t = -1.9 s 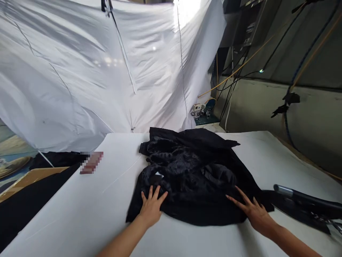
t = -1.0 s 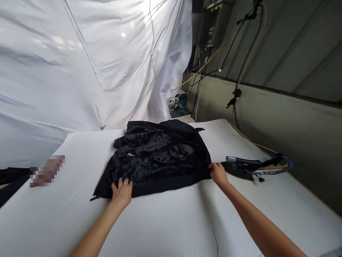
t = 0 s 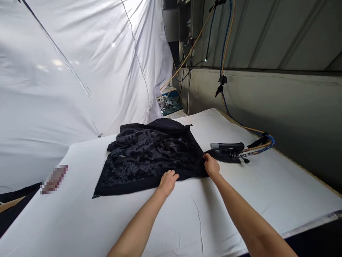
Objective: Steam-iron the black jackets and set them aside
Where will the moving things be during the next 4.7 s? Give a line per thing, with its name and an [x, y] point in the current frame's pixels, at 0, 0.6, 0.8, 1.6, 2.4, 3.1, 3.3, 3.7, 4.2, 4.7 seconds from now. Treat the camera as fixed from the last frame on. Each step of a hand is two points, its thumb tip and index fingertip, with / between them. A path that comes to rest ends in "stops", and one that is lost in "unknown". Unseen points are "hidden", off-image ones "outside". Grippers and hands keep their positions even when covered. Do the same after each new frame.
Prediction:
black jacket: [152, 157] [155, 157] [155, 157] [154, 154] [154, 154] [154, 154] [154, 154] [154, 154] [143, 153] [126, 155]
black steam iron with hose: [226, 153] [226, 153] [226, 153] [227, 154] [204, 169] [197, 168] [192, 168] [177, 171] [151, 179] [136, 185]
left hand: [175, 177]/[180, 176] [198, 172]/[195, 163] [199, 171]/[194, 161] unknown
right hand: [207, 158]/[203, 157] [210, 162]/[208, 159] [212, 163]/[208, 162] [215, 149]/[220, 145] [192, 167]/[199, 164] [183, 166]/[190, 162] [178, 167]/[185, 163] [162, 171]/[170, 167] [133, 181]/[145, 174] [118, 186]/[128, 178]

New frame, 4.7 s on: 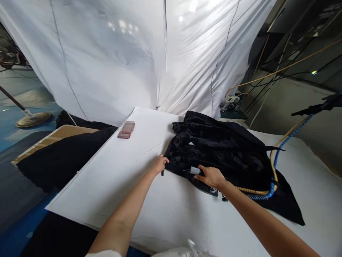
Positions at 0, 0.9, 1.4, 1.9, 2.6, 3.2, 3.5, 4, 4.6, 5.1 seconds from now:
black jacket: [227, 156] [221, 155] [221, 155] [221, 155] [221, 155] [224, 158] [224, 159] [227, 158] [215, 159] [215, 159]
black steam iron with hose: [205, 182] [175, 169] [181, 173] [194, 184] [180, 175] [228, 198] [227, 200] [197, 182] [254, 211] [310, 237]
left hand: [164, 161]/[169, 162] [146, 156]/[148, 150] [144, 155]/[148, 149] [154, 156]/[157, 154] [157, 153]/[160, 150] [163, 159]/[164, 154] [164, 163]/[162, 159] [161, 162]/[161, 158] [191, 165]/[195, 165] [206, 182]/[208, 181]
right hand: [195, 175]/[198, 171] [166, 160]/[173, 158] [170, 162]/[178, 162] [183, 175]/[189, 171] [169, 167]/[177, 165] [218, 182]/[224, 181] [216, 187]/[221, 184] [187, 171]/[194, 169] [242, 191]/[248, 193] [290, 208]/[298, 212]

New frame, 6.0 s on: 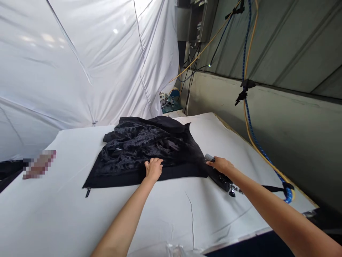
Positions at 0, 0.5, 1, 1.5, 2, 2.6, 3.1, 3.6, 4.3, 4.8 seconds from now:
black steam iron with hose: [218, 176] [220, 179] [210, 175] [205, 169] [216, 176] [210, 175] [198, 168] [192, 170] [181, 166] [160, 170]
left hand: [161, 165]/[163, 161] [172, 163]/[171, 163] [174, 162]/[174, 164] [170, 151]/[174, 144] [173, 154]/[178, 151] [165, 166]/[165, 164] [159, 165]/[160, 164] [159, 176]/[160, 161] [129, 179]/[130, 171] [101, 180]/[105, 176]
right hand: [206, 161]/[212, 163] [211, 171]/[213, 167] [202, 167]/[204, 163] [196, 158]/[201, 158] [206, 161]/[212, 163] [202, 171]/[205, 166] [188, 162]/[191, 158] [185, 169]/[188, 164] [170, 163]/[175, 158] [149, 169]/[155, 163]

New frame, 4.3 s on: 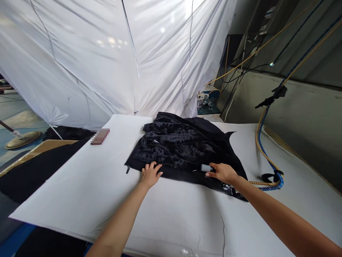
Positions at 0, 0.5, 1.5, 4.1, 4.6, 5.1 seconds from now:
black jacket: [186, 152] [187, 148] [182, 148] [174, 131] [185, 144] [180, 143]
black steam iron with hose: [217, 180] [194, 176] [166, 170] hidden [279, 192] [279, 192]
left hand: [161, 172]/[162, 165] [138, 165]/[141, 162] [134, 155]/[139, 152] [151, 144]/[152, 140] [158, 164]/[156, 157] [151, 156]/[155, 150]
right hand: [206, 172]/[209, 168] [183, 170]/[188, 166] [155, 164]/[161, 161] [215, 128]/[215, 127] unknown

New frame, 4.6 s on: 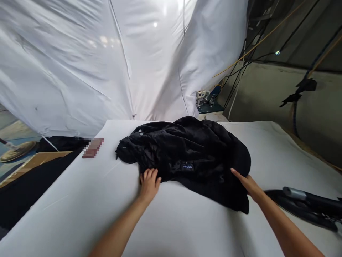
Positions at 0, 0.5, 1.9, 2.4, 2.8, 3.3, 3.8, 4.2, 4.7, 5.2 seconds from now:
black jacket: [190, 157] [183, 156] [195, 175] [207, 176] [209, 173] [212, 177] [212, 177] [212, 177] [212, 177] [196, 170]
black steam iron with hose: [305, 207] [305, 207] [305, 207] [305, 207] [305, 207] [305, 207] [307, 208] [280, 217] [230, 208] [215, 203]
left hand: [158, 178]/[156, 169] [150, 169]/[155, 161] [203, 200]/[209, 196] [221, 209]/[220, 194] unknown

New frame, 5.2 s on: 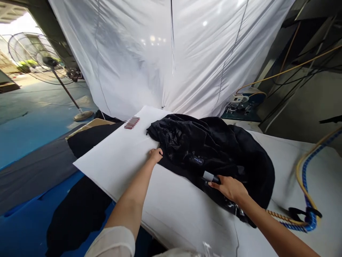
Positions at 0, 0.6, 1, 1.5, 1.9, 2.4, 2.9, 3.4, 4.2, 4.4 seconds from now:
black jacket: [214, 157] [199, 149] [198, 146] [196, 147] [195, 147] [195, 146] [186, 144] stops
black steam iron with hose: [223, 193] [201, 179] [191, 170] [179, 164] [173, 164] [167, 157] [161, 150] [163, 153] [188, 172] [191, 179]
left hand: [162, 156]/[164, 153] [161, 151]/[166, 145] [162, 151]/[166, 144] [161, 150]/[164, 142] [161, 147]/[165, 141] [161, 143]/[166, 137] [149, 137]/[155, 135] [146, 137]/[151, 135] [150, 146]/[155, 145] [156, 149]/[158, 146]
right hand: [210, 180]/[216, 183] [197, 173]/[206, 176] [186, 164]/[194, 165] [176, 157]/[185, 161] [172, 157]/[181, 159] [167, 151]/[175, 152] [159, 143]/[167, 145] [162, 146]/[170, 148] [183, 163]/[191, 165] [189, 171]/[197, 172]

